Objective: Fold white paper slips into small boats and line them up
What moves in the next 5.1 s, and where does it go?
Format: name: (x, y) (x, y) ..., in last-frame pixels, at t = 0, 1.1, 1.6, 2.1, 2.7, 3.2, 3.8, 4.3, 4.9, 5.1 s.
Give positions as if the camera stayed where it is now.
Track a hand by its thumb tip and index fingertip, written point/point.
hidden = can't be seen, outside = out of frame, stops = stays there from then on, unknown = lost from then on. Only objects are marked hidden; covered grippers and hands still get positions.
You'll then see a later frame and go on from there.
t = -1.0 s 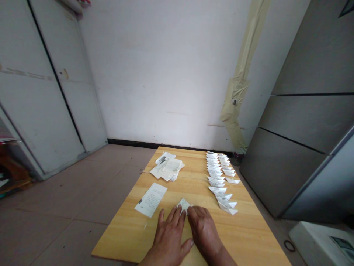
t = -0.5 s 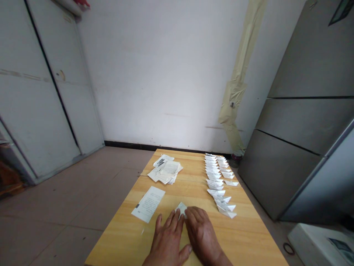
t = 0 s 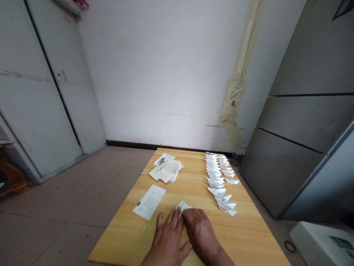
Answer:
folded white paper slip: (183, 206) (184, 209) (187, 212) (187, 211) (188, 205) (193, 201) (192, 207) (193, 214) stops
left hand: (190, 242)/(186, 215) (189, 246)/(186, 217) (181, 207)/(184, 208) (182, 207)/(186, 205) (186, 202)/(187, 193) (194, 202)/(193, 198) (182, 207)/(189, 208) (184, 218)/(186, 223) (186, 211)/(185, 214) (187, 211)/(186, 213)
right hand: (185, 221)/(181, 221) (199, 212)/(193, 204) (196, 213)/(189, 203) (195, 214)/(187, 208) (196, 209)/(196, 198) (194, 206)/(196, 210) (199, 210)/(198, 218) (198, 220)/(198, 225) (203, 214)/(203, 222) (204, 214)/(203, 222)

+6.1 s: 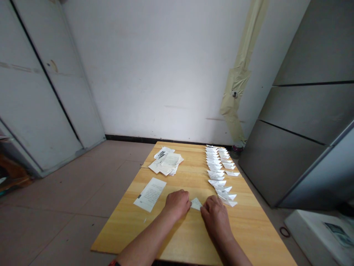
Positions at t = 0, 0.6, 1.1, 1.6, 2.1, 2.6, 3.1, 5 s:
folded white paper slip: (196, 204) (196, 204) (195, 203) (194, 204) (194, 204) (197, 204) (196, 205) (197, 192)
left hand: (188, 201)/(187, 202) (186, 201)/(187, 200) (185, 201)/(187, 201) (185, 200)/(187, 201) (180, 204)/(185, 205) (198, 225)/(198, 209) (197, 227)/(196, 208) (191, 194)/(192, 199)
right hand: (207, 206)/(206, 212) (209, 208)/(204, 209) (197, 211)/(191, 208) (199, 215)/(197, 215) (202, 215)/(200, 217) (202, 217)/(201, 218) (208, 217)/(204, 221) (197, 193)/(199, 183)

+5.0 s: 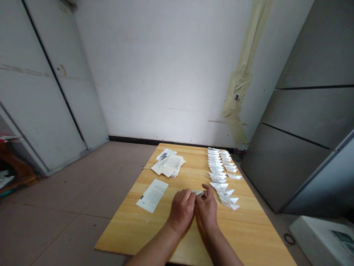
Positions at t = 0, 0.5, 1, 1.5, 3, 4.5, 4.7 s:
folded white paper slip: (199, 194) (199, 190) (198, 190) (198, 191) (196, 196) (196, 200) (196, 203)
left hand: (193, 196)/(194, 201) (195, 190)/(195, 196) (200, 192)/(196, 199) (193, 191)/(197, 195) (192, 196)/(197, 195) (195, 200)/(199, 194) (195, 209)/(201, 198)
right hand: (199, 195)/(201, 185) (199, 192)/(202, 184) (201, 193)/(200, 186) (201, 192)/(200, 188) (201, 195)/(195, 195) (202, 201)/(197, 201) (204, 205)/(198, 206)

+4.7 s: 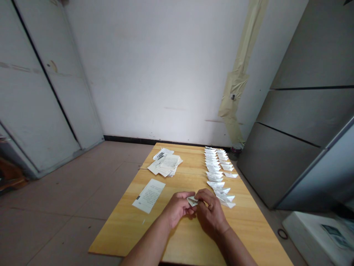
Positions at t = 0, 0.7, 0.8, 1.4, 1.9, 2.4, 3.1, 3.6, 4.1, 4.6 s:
folded white paper slip: (193, 201) (195, 196) (196, 196) (193, 192) (194, 192) (194, 192) (194, 191) (195, 193) (196, 195) (194, 200)
left hand: (191, 207)/(198, 196) (196, 201)/(195, 203) (197, 200)/(195, 202) (195, 192)/(193, 193) (194, 192)/(193, 191) (194, 192)/(191, 188) (194, 194)/(193, 200) (193, 194)/(192, 204) (191, 197)/(192, 198) (189, 201)/(195, 204)
right hand: (200, 203)/(195, 204) (198, 199)/(197, 197) (198, 198)/(198, 197) (196, 199)/(200, 190) (193, 198)/(196, 201) (194, 196)/(199, 201) (196, 196)/(202, 192) (195, 197)/(197, 203) (198, 200)/(200, 190) (197, 200)/(193, 200)

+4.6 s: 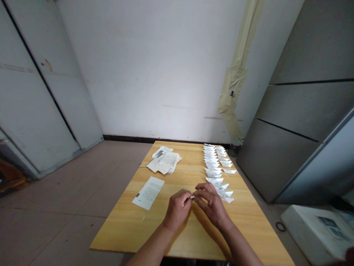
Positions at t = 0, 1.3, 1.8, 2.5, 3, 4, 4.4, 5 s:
left hand: (188, 198)/(194, 201) (192, 203)/(189, 209) (193, 202)/(189, 204) (194, 196)/(190, 202) (194, 197)/(191, 200) (192, 200)/(189, 199) (193, 198)/(192, 195) (191, 198)/(189, 186)
right hand: (195, 197)/(192, 196) (192, 199)/(192, 203) (197, 195)/(197, 198) (195, 192)/(196, 200) (196, 194)/(198, 201) (193, 201)/(194, 198) (193, 200)/(195, 194) (192, 200)/(196, 207)

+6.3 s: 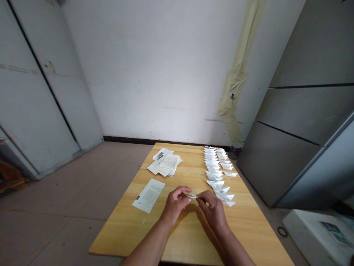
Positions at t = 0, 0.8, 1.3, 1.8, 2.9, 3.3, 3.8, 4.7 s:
folded white paper slip: (191, 196) (193, 200) (192, 202) stops
left hand: (192, 199)/(192, 193) (190, 202)/(190, 200) (191, 204)/(192, 202) (193, 204)/(191, 203) (191, 200)/(187, 205) (191, 201)/(191, 202) (186, 205)/(191, 193) (187, 205)/(194, 200)
right hand: (197, 197)/(195, 202) (199, 204)/(194, 205) (196, 205)/(193, 205) (196, 204)/(195, 210) (193, 207)/(196, 212) (194, 204)/(195, 207) (197, 206)/(194, 212) (200, 209)/(196, 208)

